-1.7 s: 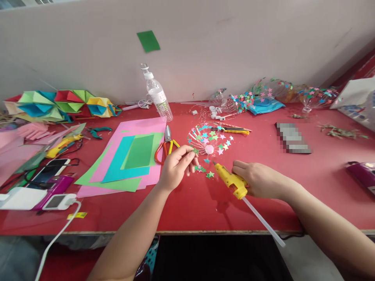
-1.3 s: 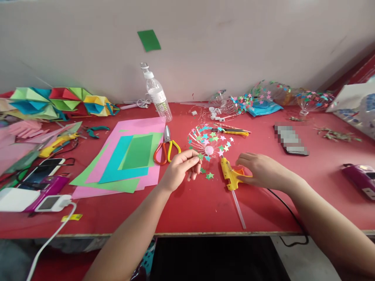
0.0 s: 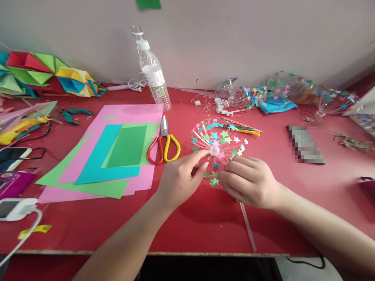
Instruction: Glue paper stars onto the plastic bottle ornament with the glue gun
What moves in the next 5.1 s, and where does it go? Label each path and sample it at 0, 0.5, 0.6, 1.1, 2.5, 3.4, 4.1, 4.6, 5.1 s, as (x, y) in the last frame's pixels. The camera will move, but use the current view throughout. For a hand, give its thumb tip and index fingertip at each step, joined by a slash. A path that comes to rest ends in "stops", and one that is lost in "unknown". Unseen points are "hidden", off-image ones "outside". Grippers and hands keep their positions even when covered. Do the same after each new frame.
green paper star: (216, 172) (217, 168) (216, 168) (215, 167) (213, 165) (213, 165) (207, 157) (210, 158) (210, 159)
left hand: (205, 163)/(210, 154) (212, 168)/(215, 165) (213, 168)/(216, 165) (213, 169)/(218, 167) (212, 168)/(216, 167) (212, 167)/(216, 165) (207, 163)/(213, 150) (196, 154)/(195, 160) (190, 152)/(184, 141)
right hand: (224, 177)/(222, 180) (225, 170)/(224, 175) (225, 170)/(223, 175) (222, 170)/(222, 174) (222, 167)/(221, 168) (223, 166)/(221, 167) (227, 161)/(222, 158) stops

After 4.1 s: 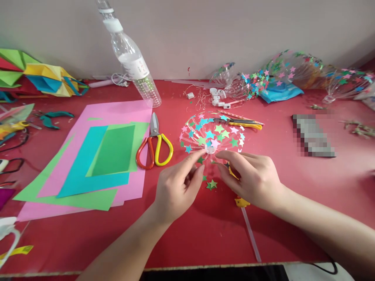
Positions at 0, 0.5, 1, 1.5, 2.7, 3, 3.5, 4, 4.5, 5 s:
left hand: (201, 168)/(207, 152) (186, 159)/(186, 166) (177, 159)/(168, 147) (205, 166)/(207, 155) (205, 167)/(211, 162) (207, 168)/(212, 165) (208, 170)/(214, 167) (210, 169)/(212, 166) (208, 170)/(214, 166) (211, 172)/(216, 165)
right hand: (224, 165)/(219, 160) (226, 165)/(220, 160) (226, 168)/(221, 162) (221, 171)/(222, 169) (217, 171)/(217, 164) (217, 171)/(216, 166) (219, 168)/(218, 167) (219, 167)/(218, 168) (219, 168)/(219, 170) (222, 166)/(222, 168)

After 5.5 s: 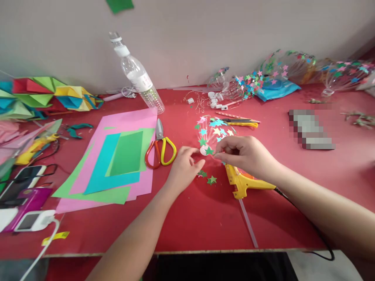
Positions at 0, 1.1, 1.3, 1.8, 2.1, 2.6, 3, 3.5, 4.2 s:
star-covered plastic bottle ornament: (211, 139) (204, 136) (204, 137) (203, 134) (202, 133) (199, 131) (201, 133) stops
left hand: (200, 160)/(198, 153) (199, 150)/(195, 144) (199, 150)/(194, 143) (198, 150)/(193, 140) (200, 147)/(193, 142) (201, 147)/(194, 144) (200, 148)/(195, 145) (200, 148)/(194, 144) (203, 152)/(199, 144)
right hand: (217, 156)/(220, 158) (219, 162)/(220, 165) (220, 165)/(218, 165) (220, 159)/(216, 160) (229, 156)/(222, 155) (237, 145)/(229, 141) (223, 159)/(218, 156) (221, 160)/(218, 160) (216, 164)/(217, 155)

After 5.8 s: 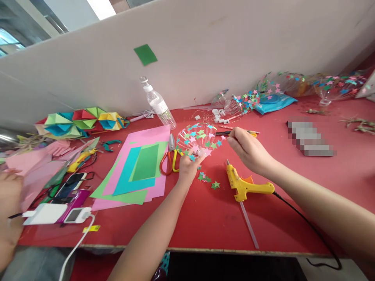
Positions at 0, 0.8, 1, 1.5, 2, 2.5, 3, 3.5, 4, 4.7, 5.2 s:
star-covered plastic bottle ornament: (199, 143) (206, 148) (205, 148) (207, 151) stops
left hand: (205, 154)/(202, 152) (207, 161)/(201, 151) (196, 160)/(193, 148) (189, 145)/(190, 139) (198, 151)/(189, 136) (192, 148)/(185, 137) (180, 146)/(182, 160) (181, 159)/(183, 174) (189, 158)/(187, 172) (206, 184)/(204, 194) (212, 186)/(212, 199)
right hand: (229, 138)/(238, 145) (229, 149)/(221, 146) (229, 151)/(223, 148) (232, 154)/(222, 146) (214, 161)/(212, 147) (219, 152)/(217, 144) (217, 185)/(222, 188) (211, 180)/(216, 181) (214, 182)/(219, 185) (215, 185)/(215, 190) (219, 195)/(212, 191)

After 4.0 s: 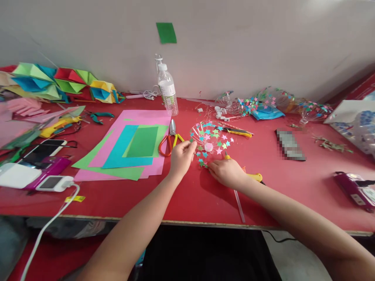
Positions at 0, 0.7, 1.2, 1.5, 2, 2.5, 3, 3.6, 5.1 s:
yellow hot glue gun: (237, 173) (237, 173) (237, 173) (237, 173) (236, 173) (243, 159) (234, 161) (233, 165) (233, 166)
green paper star: hidden (215, 170) (218, 168) (218, 167) (200, 149) (200, 148) (200, 145) (203, 148) (203, 149)
left hand: (197, 141)/(192, 154) (213, 164)/(209, 173) (219, 166)/(216, 177) (216, 166)/(213, 177) (199, 150)/(200, 158) (199, 149)/(198, 157) (197, 147)/(199, 154) (202, 151)/(202, 158) (202, 151)/(202, 160)
right hand: (211, 169)/(214, 172) (219, 166)/(218, 171) (223, 173)/(218, 170) (224, 168)/(223, 172) (243, 173)/(240, 167) (251, 171)/(248, 164) (229, 169)/(229, 167) (228, 172)/(232, 176) (227, 172)/(235, 177)

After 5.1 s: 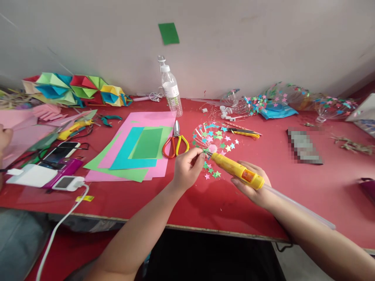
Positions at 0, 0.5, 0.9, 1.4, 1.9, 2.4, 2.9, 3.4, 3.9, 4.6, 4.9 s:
yellow hot glue gun: (237, 170) (237, 170) (237, 170) (252, 162) (241, 163) (236, 168) stops
green paper star: (206, 151) (206, 151) (206, 152) (207, 153) (209, 155) (215, 163) (218, 163) hidden hidden hidden hidden
left hand: (204, 154)/(204, 163) (204, 154)/(204, 163) (204, 154)/(203, 163) (205, 156)/(206, 163) (206, 155)/(208, 163) (212, 162)/(211, 171) (213, 162)/(215, 172) (212, 162)/(215, 156) (214, 166)/(218, 160) stops
right hand: (231, 178)/(240, 183) (232, 178)/(240, 183) (231, 177)/(241, 184) (243, 167)/(245, 164) (248, 171)/(249, 166) (227, 163)/(224, 164) (225, 164)/(224, 164) (222, 160)/(222, 163) (222, 160)/(224, 164) (222, 159)/(221, 160) (221, 159)/(221, 159)

